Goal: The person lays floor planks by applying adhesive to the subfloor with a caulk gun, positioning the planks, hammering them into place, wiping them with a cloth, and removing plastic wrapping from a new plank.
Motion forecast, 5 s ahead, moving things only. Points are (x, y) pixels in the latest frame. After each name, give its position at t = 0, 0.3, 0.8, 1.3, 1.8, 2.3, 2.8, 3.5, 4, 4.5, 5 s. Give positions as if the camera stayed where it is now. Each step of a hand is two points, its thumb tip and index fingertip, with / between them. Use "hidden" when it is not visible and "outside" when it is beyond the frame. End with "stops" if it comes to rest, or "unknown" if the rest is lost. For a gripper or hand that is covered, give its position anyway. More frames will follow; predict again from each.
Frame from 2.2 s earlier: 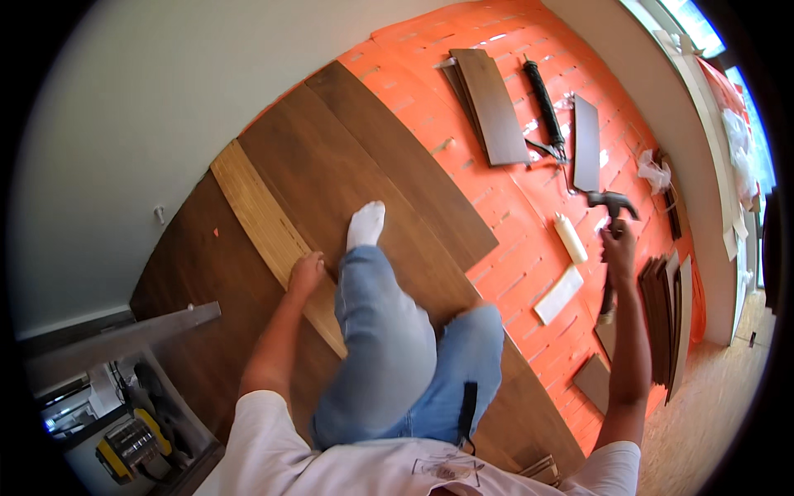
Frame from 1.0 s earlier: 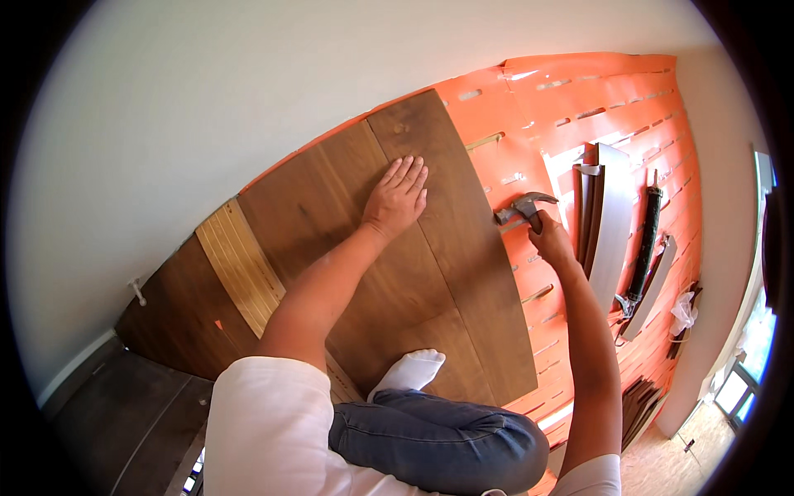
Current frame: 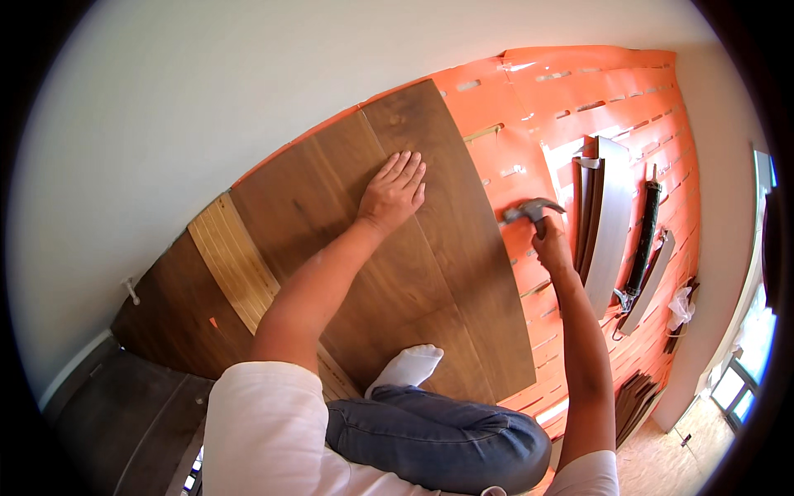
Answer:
claw hammer: (543, 237) (544, 253) (544, 259) (537, 231) (538, 244) (546, 250) stops
blue cloth: hidden hidden hidden hidden (406, 491) (406, 491) (406, 491) (406, 491) (382, 480) (476, 444) (449, 287)
left hand: (419, 180)/(423, 164) (419, 180)/(422, 165) (419, 181)/(421, 165) (404, 175)/(410, 159) (398, 169)/(405, 153) (403, 167)/(412, 150) (403, 158)/(410, 139) (416, 144)/(412, 128) (415, 300)/(421, 285) (479, 419)/(506, 413) (419, 269)/(441, 237)
right hand: (537, 236)/(541, 230) (540, 245)/(545, 242) (541, 254)/(546, 249) (528, 233)/(532, 234) (526, 225)/(530, 221) (468, 369)/(479, 361) (493, 399)/(505, 393) (379, 482)/(378, 483) (378, 475)/(376, 477) (466, 459)/(474, 452) (522, 399)/(531, 373)

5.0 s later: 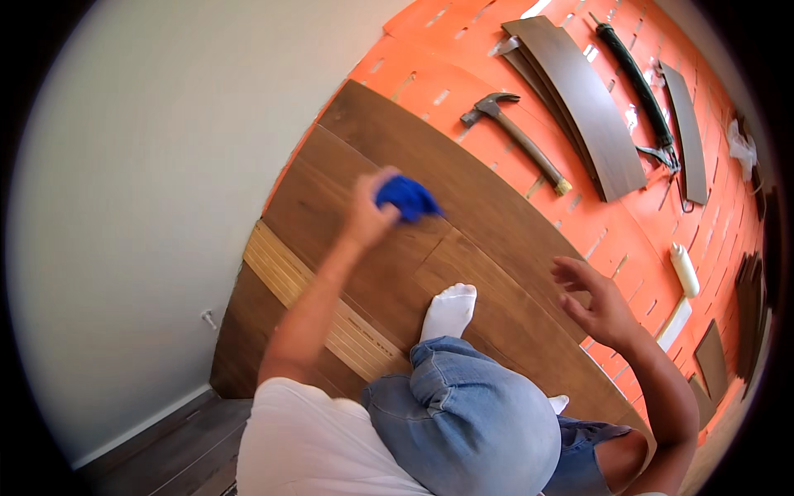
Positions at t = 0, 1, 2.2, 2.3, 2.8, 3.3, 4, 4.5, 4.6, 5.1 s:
blue cloth: (407, 198) (413, 206) (367, 201) (363, 202) (352, 194) stops
stack of brown floor planks: (568, 109) (568, 109) (572, 104) (574, 98) (596, 85) (558, 27) (512, 5) outside stops
brown floor plank with tan printed underside: (581, 104) (581, 104) (573, 110) (572, 106) (588, 102) (574, 62) (538, 39) (544, 28) (543, 28) (609, 95)
left hand: (394, 204)/(398, 171) (411, 234)/(421, 202) (378, 232)/(364, 192) (375, 233)/(359, 193) (509, 114)/(496, 117) (558, 56)/(554, 57) (528, 93)/(527, 91) (529, 66)/(529, 70) (538, 67)/(538, 71) (549, 78)/(562, 49)
right hand: (565, 300)/(563, 262) (607, 320)/(612, 298) (608, 183)/(598, 192) (604, 180)/(593, 188) (616, 167)/(604, 174) (615, 142)/(610, 147) (603, 93)/(606, 111) (606, 69)/(600, 73) (597, 58)/(590, 61) (700, 162)/(688, 154)

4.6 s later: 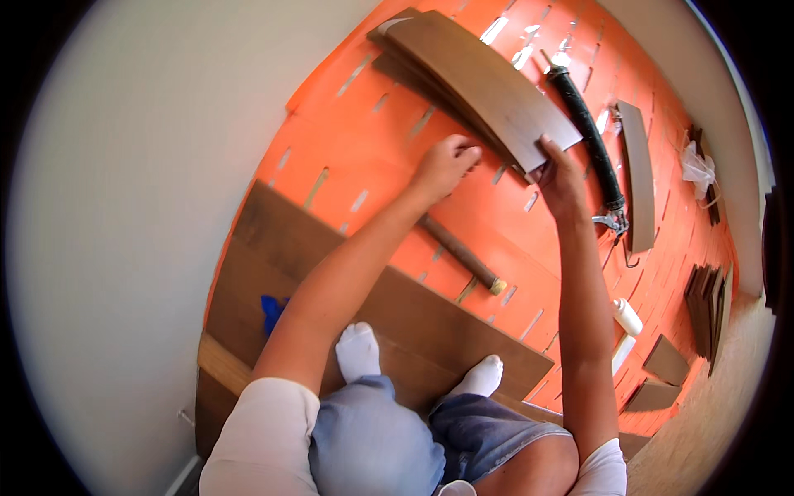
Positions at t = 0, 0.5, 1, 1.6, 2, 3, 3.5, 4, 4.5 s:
brown floor plank with tan printed underside: (481, 87) (550, 214) (508, 184) (487, 231) (517, 344) (571, 318) (533, 302) (463, 242) (637, 321)
small clear plastic scrap: hidden hidden hidden hidden (406, 392) (420, 305) stops
left hand: (473, 153)/(473, 151) (488, 213)/(513, 187) (499, 222)/(498, 197) (470, 251)/(467, 219) (514, 329)/(512, 309) (352, 352)/(356, 343) (435, 337)/(431, 298) (269, 382)/(269, 272) unknown
right hand: (548, 137)/(538, 134) (649, 283)/(639, 258) (624, 286)/(614, 273) (547, 294)/(538, 286) (574, 303)/(553, 289) (623, 316)/(618, 295) (582, 308)/(569, 284) (551, 362)/(532, 322) (667, 468)/(672, 454)

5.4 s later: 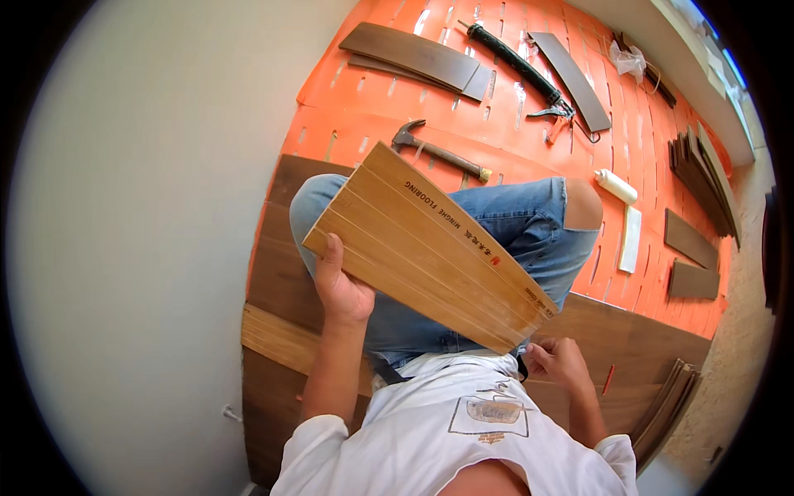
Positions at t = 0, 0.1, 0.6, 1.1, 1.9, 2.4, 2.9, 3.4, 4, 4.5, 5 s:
brown floor plank with tan printed underside: (428, 254) (420, 255) (383, 241) (459, 214) (579, 213) (482, 231) (490, 168) (534, 273) (511, 286) (506, 287) (504, 283)
left hand: (323, 236)/(338, 209) (318, 243)/(334, 217) (331, 265)/(331, 236) (415, 218)/(419, 190) (515, 278)/(514, 257) (443, 194)/(439, 172) (497, 86)/(491, 79) (526, 291)/(534, 255) (517, 313)/(535, 279) (518, 308)/(537, 269) (519, 302)/(535, 268)
right hand: (532, 349)/(534, 352) (541, 327)/(542, 329) (395, 177)/(389, 157) (516, 188)/(506, 186) (574, 143)/(566, 150) (511, 181)/(496, 199) (539, 160)/(506, 167) (577, 289)/(570, 288) (572, 295)/(579, 283) stops

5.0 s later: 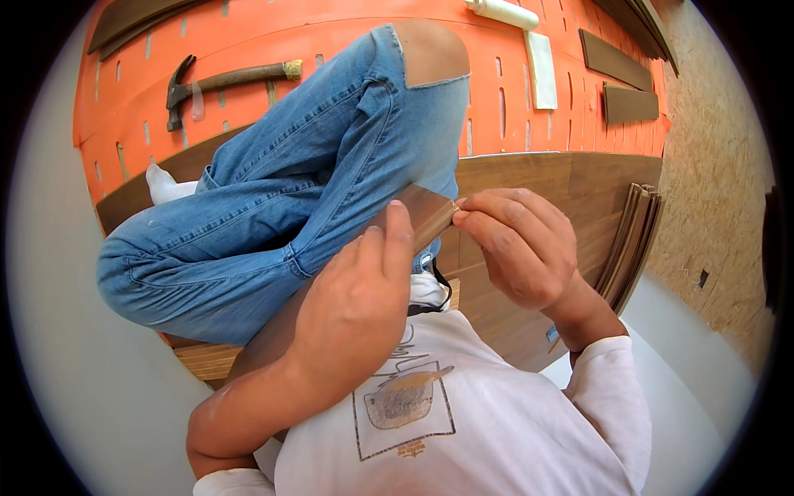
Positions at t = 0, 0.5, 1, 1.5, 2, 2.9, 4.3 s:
brown floor plank with tan printed underside: (347, 267) (346, 267) (344, 266) (346, 262) (403, 216) (391, 199) (306, 262)
clear plastic wrapping film: hidden hidden hidden hidden hidden (414, 177) (374, 137)
left hand: (389, 270)/(394, 209) (389, 270)/(395, 210) (391, 268)/(397, 208) (388, 265)/(393, 204) (388, 255)/(385, 194) (375, 230)/(368, 175) (370, 188)/(335, 171)
right hand: (481, 227)/(476, 212) (477, 228)/(475, 211) (480, 229)/(477, 210) (467, 214)/(473, 207) (469, 202)/(466, 187) (446, 182)/(453, 168) (391, 145)/(392, 121)

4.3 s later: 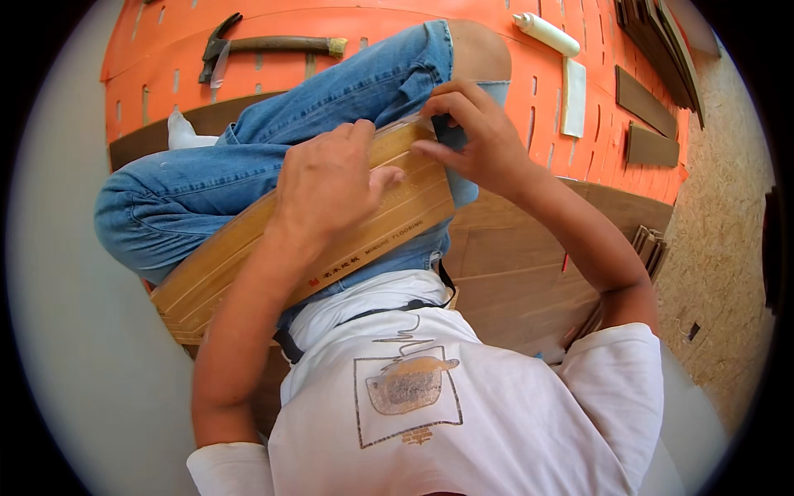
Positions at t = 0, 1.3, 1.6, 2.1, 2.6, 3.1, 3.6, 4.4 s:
brown floor plank with tan printed underside: (316, 233) (296, 241) (292, 219) (323, 193) (325, 197) (343, 194) (355, 189) (375, 166)
clear plastic wrapping film: (409, 122) (407, 145) (411, 133) (448, 74) (458, 124) (458, 177) (456, 180) (467, 150)
left hand: (396, 171)/(363, 147) (386, 126)/(362, 142) (393, 110)/(368, 126) (411, 93)/(389, 78) (407, 94)/(396, 75) (397, 99)/(392, 84) (470, 88)/(420, 74) (490, 57)/(419, 36)
right hand: (424, 133)/(430, 109) (432, 162)/(440, 153) (430, 141)/(439, 132) (476, 84)/(482, 84) (500, 151)/(504, 153) (481, 215)/(493, 221) (471, 198)/(495, 200) (469, 176)/(465, 169)

